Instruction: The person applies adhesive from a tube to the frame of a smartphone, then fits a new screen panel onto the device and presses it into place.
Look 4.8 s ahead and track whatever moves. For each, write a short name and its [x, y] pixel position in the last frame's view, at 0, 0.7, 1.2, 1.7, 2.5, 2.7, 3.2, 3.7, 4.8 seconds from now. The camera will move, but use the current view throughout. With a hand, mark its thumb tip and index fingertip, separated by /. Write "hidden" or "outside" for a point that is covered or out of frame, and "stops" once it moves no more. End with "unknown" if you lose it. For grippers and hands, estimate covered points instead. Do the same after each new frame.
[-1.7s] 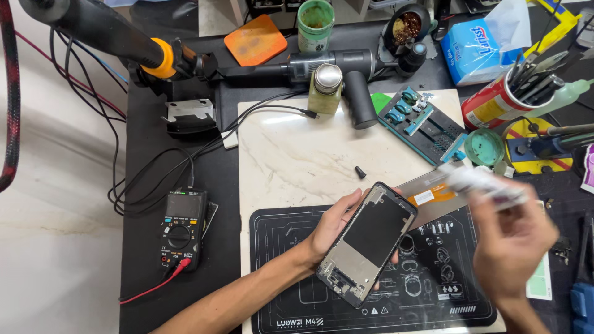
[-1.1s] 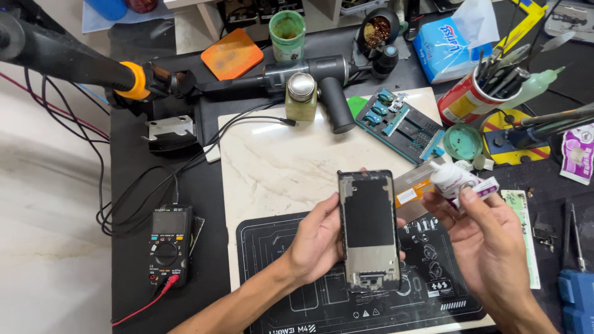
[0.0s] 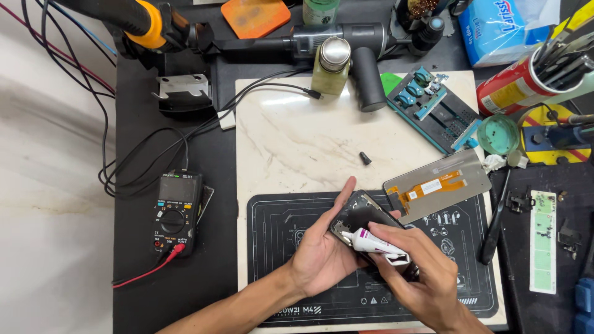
left hand: [337, 201]/[356, 176] [343, 205]/[364, 180] [340, 202]/[376, 194] [340, 203]/[377, 195] stops

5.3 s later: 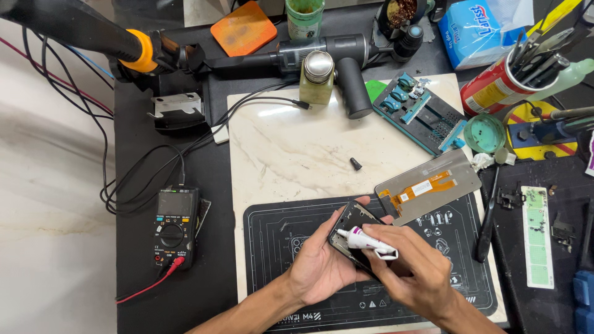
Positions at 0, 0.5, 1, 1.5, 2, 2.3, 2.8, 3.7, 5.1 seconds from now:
black smartphone frame: [366, 236] [366, 237] [365, 246] stops
white and purple glue tube: [367, 241] [367, 241] [368, 239] [369, 238] [372, 235] [372, 234] stops
right hand: [368, 250]/[370, 227] [368, 249]/[371, 227] [370, 248]/[372, 226] [370, 247]/[374, 226] [371, 244]/[374, 223] [374, 242]/[375, 222] [373, 241]/[377, 222] stops

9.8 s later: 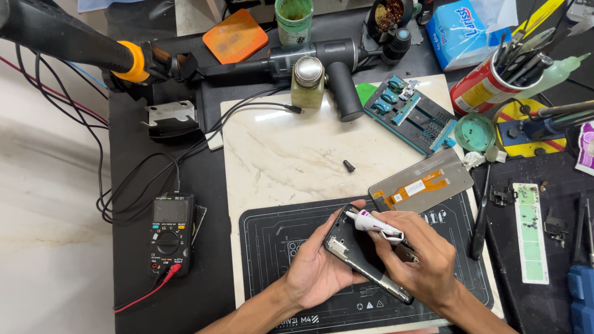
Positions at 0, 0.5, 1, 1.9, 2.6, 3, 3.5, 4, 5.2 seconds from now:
white and purple glue tube: [374, 225] [374, 225] [374, 224] [376, 221] [377, 220] [378, 219] [377, 220] [378, 221] [388, 220]
right hand: [375, 233]/[379, 214] [376, 232]/[378, 214] [377, 232]/[378, 213] [378, 229]/[380, 209] [377, 227]/[381, 208] [380, 227]/[384, 207] [378, 228]/[382, 208] [379, 227]/[383, 207] [390, 230]/[394, 210]

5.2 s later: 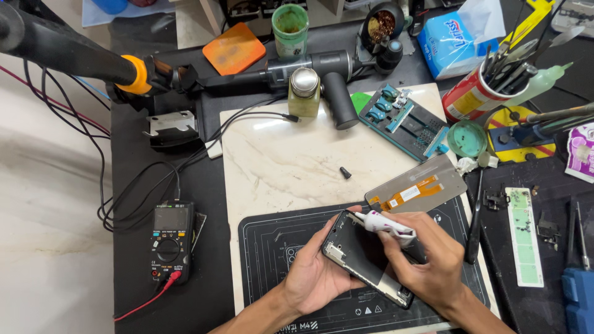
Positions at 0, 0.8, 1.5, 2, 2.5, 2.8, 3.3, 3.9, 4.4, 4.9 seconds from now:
black smartphone frame: [369, 257] [347, 199] [378, 228] [375, 248] [373, 235] stops
white and purple glue tube: [384, 225] [436, 223] [469, 198] [462, 203] [375, 260] [364, 260] stops
left hand: [328, 221]/[363, 211] [284, 176]/[313, 153] [325, 213]/[349, 215] [364, 207]/[410, 228] [361, 198]/[391, 204] [358, 200]/[389, 201] [362, 200]/[391, 205] stops
right hand: [386, 234]/[390, 215] [458, 230]/[410, 203] [487, 208]/[478, 230] [479, 211]/[457, 195] [378, 270]/[376, 243] [366, 272]/[364, 244] stops

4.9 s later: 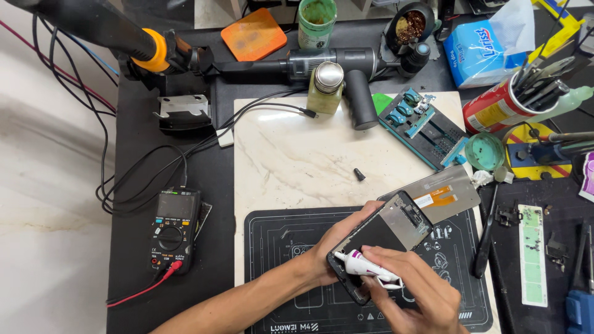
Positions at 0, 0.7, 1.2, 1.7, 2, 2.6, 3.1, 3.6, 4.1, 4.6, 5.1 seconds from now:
white and purple glue tube: [368, 266] [370, 264] [372, 262] [374, 260] stops
right hand: [369, 276]/[371, 250] [370, 273]/[374, 248] [372, 272]/[374, 246] [372, 271]/[376, 246] [372, 271]/[377, 245] stops

